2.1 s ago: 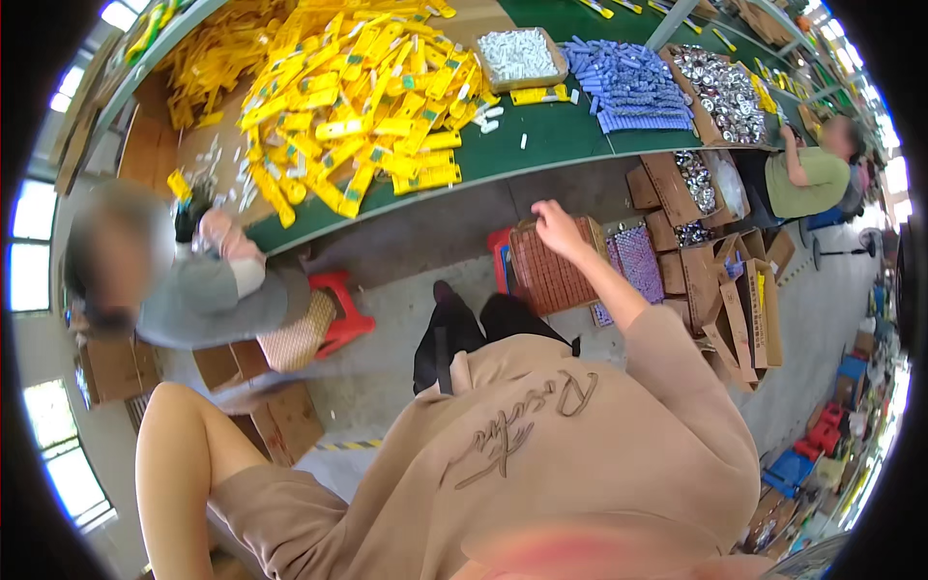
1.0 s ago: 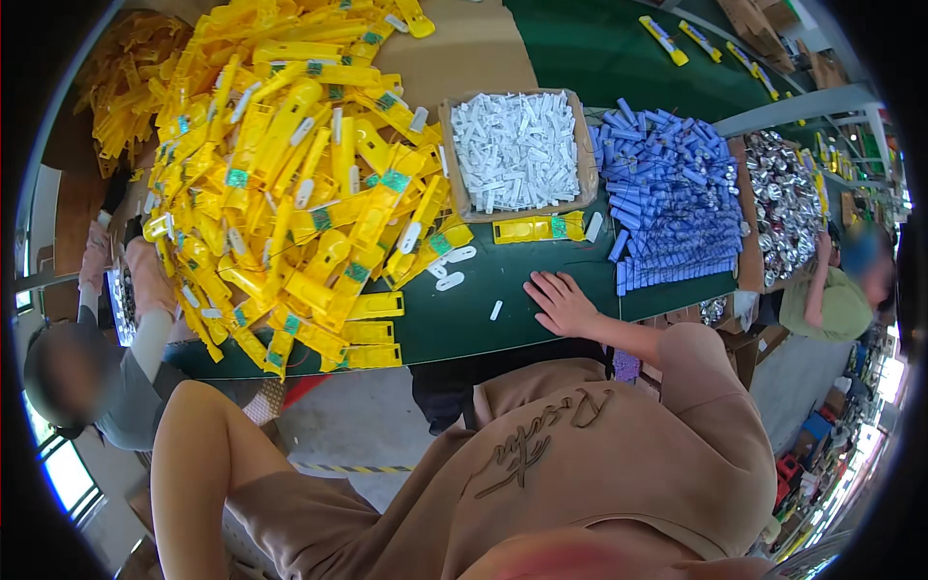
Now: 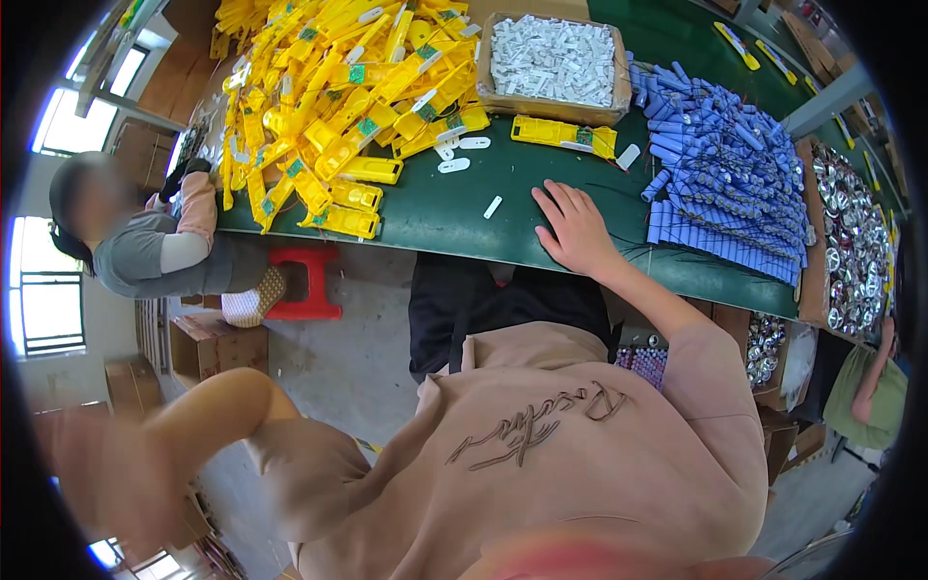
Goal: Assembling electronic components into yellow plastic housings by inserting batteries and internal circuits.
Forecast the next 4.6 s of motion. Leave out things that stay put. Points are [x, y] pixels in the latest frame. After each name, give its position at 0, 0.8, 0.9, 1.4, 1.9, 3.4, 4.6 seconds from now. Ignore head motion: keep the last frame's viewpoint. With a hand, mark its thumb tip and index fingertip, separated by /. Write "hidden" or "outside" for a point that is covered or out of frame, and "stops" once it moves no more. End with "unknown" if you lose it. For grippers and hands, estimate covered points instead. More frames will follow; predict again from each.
yellow plastic housing with circuit board: [563, 136] [554, 151] [535, 151] [508, 120] [448, 58] [493, 67] [552, 120]
left hand: [105, 282]/[61, 250] [528, 169]/[524, 135] [515, 168]/[510, 133] [489, 107]/[487, 78] [408, 30]/[446, 23] [464, 62]/[490, 51] [533, 87]/[566, 109]
right hand: [545, 231]/[543, 193] [568, 190]/[569, 148] [565, 177]/[564, 136] [517, 156]/[529, 121] [566, 145]/[552, 120] [587, 131]/[581, 122] [584, 92]/[569, 81]

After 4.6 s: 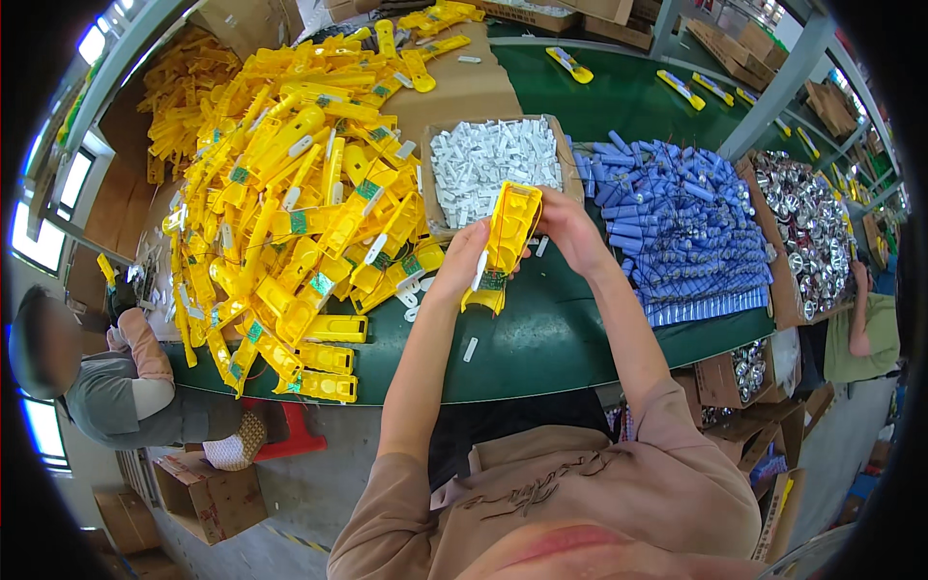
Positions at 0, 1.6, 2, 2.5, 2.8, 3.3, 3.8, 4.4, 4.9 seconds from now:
yellow plastic housing with circuit board: [503, 244] [466, 201] [451, 201] [457, 205] [450, 209] [454, 199] [462, 199] [483, 210] [473, 219]
blue cylindrical battery: [622, 273] [622, 273] [622, 273] [622, 273] [622, 273] [622, 273] [622, 273] [617, 284] [569, 243]
left hand: [479, 214]/[513, 225] [448, 204]/[457, 188] [442, 204]/[448, 190] [470, 222]/[459, 199] [469, 222]/[445, 198] [463, 216]/[441, 186] [479, 221]/[451, 184] [493, 230]/[471, 188] [483, 238]/[464, 194]
right hand: [535, 208]/[515, 197] [482, 222]/[489, 225] [472, 233]/[479, 235] [477, 234]/[486, 233] [473, 240]/[482, 238] [474, 236]/[478, 233] [483, 236]/[486, 232] [622, 285]/[617, 278] [575, 253]/[572, 243]

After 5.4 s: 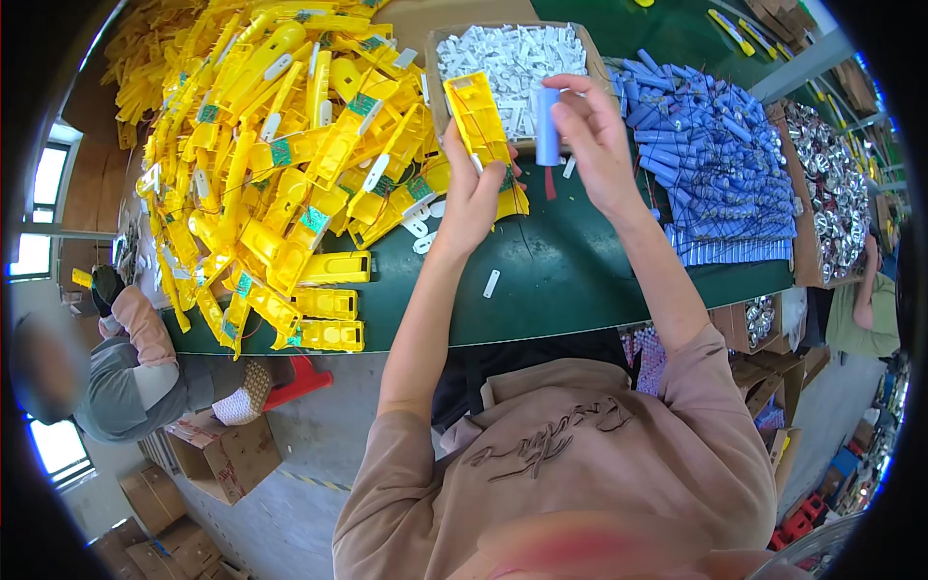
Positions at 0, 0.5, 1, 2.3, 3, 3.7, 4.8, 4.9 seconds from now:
yellow plastic housing with circuit board: [486, 141] [494, 148] [495, 148] [486, 149] [488, 149] [507, 152] [524, 175] [525, 174]
blue cylindrical battery: [547, 126] [515, 131] [505, 137] [485, 131] [486, 132] [510, 138] [527, 155] [527, 152]
small white plastic clip: hidden hidden hidden [574, 52] [581, 103] [512, 103] stops
left hand: [498, 166]/[466, 113] [507, 170]/[479, 116] [513, 170]/[491, 118] [498, 164]/[474, 121] [499, 162]/[472, 121] [515, 177]/[495, 120] [531, 199]/[516, 133] [528, 199]/[517, 134]
right hand: [556, 108]/[544, 87] [519, 113]/[517, 97] [500, 120]/[502, 103] [568, 58]/[569, 54] [580, 108]/[575, 96] [524, 114]/[519, 102] [518, 107]/[504, 102] [516, 106]/[499, 100]

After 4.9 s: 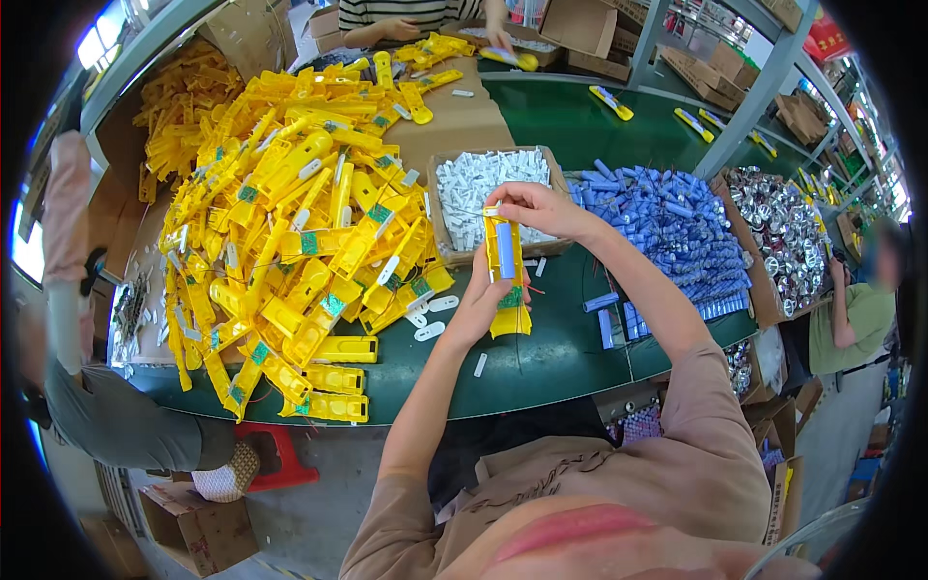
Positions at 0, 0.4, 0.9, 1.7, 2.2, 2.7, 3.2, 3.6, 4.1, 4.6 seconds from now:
yellow plastic housing with circuit board: [505, 268] [507, 264] [497, 255] [502, 247] [614, 134] [627, 154] [640, 146] stops
blue cylindrical battery: [506, 249] [506, 245] [496, 236] [498, 229] [617, 125] [628, 142] [642, 139] stops
small white plastic clip: [493, 212] [492, 207] [478, 199] [489, 193] hidden hidden hidden hidden hidden hidden
yellow plastic housing with circuit board: hidden hidden hidden hidden hidden hidden hidden [322, 288] [378, 240] [366, 236]
left hand: [508, 286]/[498, 237] [508, 282]/[499, 232] [500, 271]/[486, 225] [510, 264]/[492, 217] [439, 311]/[429, 265] [418, 289]/[416, 251] [359, 256]/[353, 218] [345, 241]/[324, 203] [380, 286]/[348, 228] [399, 251]/[363, 187]
right hand: [497, 214]/[484, 210] [498, 215]/[479, 208] [485, 201]/[467, 197] [501, 237]/[493, 184] [609, 116]/[611, 117] [627, 129]/[637, 138] [586, 153]/[577, 138] [462, 216]/[448, 191] [414, 186]/[401, 159] [457, 199]/[431, 176]

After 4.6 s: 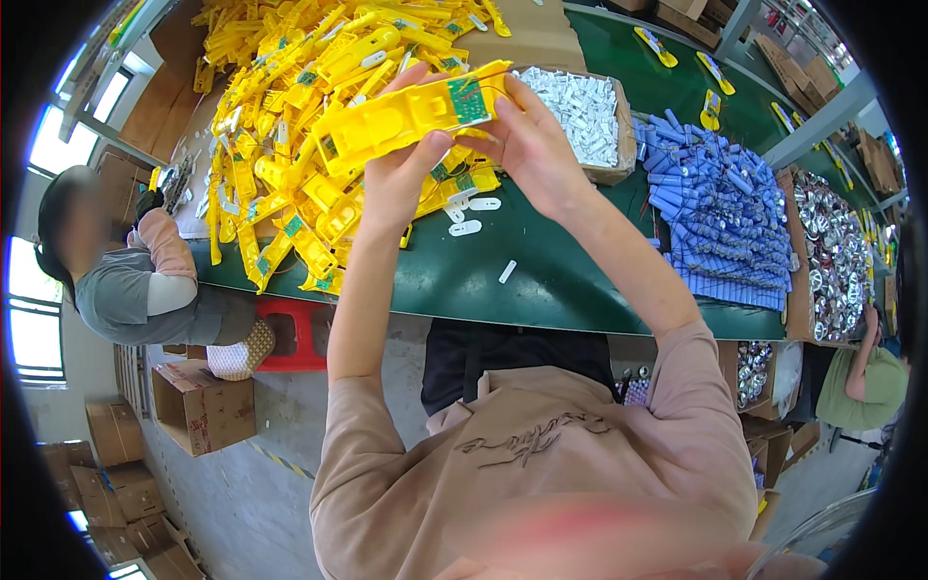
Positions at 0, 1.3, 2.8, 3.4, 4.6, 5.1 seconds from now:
yellow plastic housing with circuit board: [410, 116] [460, 106] [537, 175] [544, 168] [514, 129] [512, 126]
left hand: [439, 130]/[415, 71] [424, 94]/[469, 107] [506, 158]/[542, 176] [518, 166]/[536, 157] [499, 136]/[506, 122] [515, 136]/[510, 119]
right hand: [507, 95]/[487, 73] [604, 107]/[570, 89] [586, 113]/[556, 114] [553, 146]/[548, 108] [522, 154]/[532, 157] [527, 156]/[534, 154]

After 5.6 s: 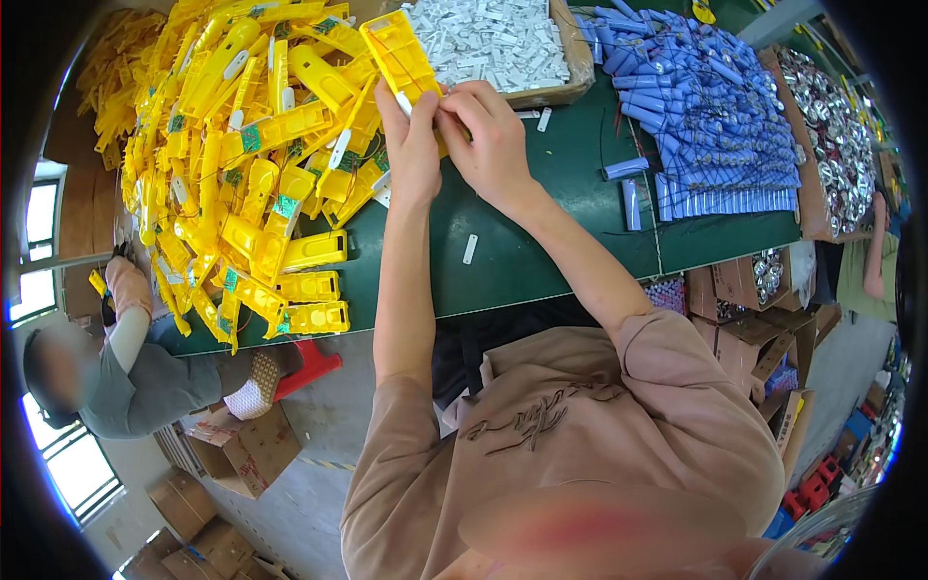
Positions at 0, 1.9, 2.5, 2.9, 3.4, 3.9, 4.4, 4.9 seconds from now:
yellow plastic housing with circuit board: [407, 75] [475, 93] [429, 98] [441, 93] [455, 93] [502, 108] [518, 120] [484, 102]
blue cylindrical battery: [625, 168] [479, 77] [416, 73] [431, 71] [450, 75] [505, 93] [521, 101] [480, 80]
small white plastic clip: hidden hidden hidden [498, 15] [506, 27] [516, 39] [509, 51] [468, 32]
left hand: [429, 93]/[410, 67] [487, 113]/[472, 76] [433, 106]/[434, 87] [445, 105]/[440, 83] [463, 116]/[459, 84] [506, 134]/[503, 96] [519, 141]/[515, 102] [491, 120]/[487, 89]
right hand: [442, 115]/[448, 107] [478, 57]/[485, 38] [491, 22]/outside [497, 16]/[501, 13] [510, 23]/[479, 12] [529, 44]/[520, 38] [515, 54]/[499, 47] [491, 48]/[473, 25]

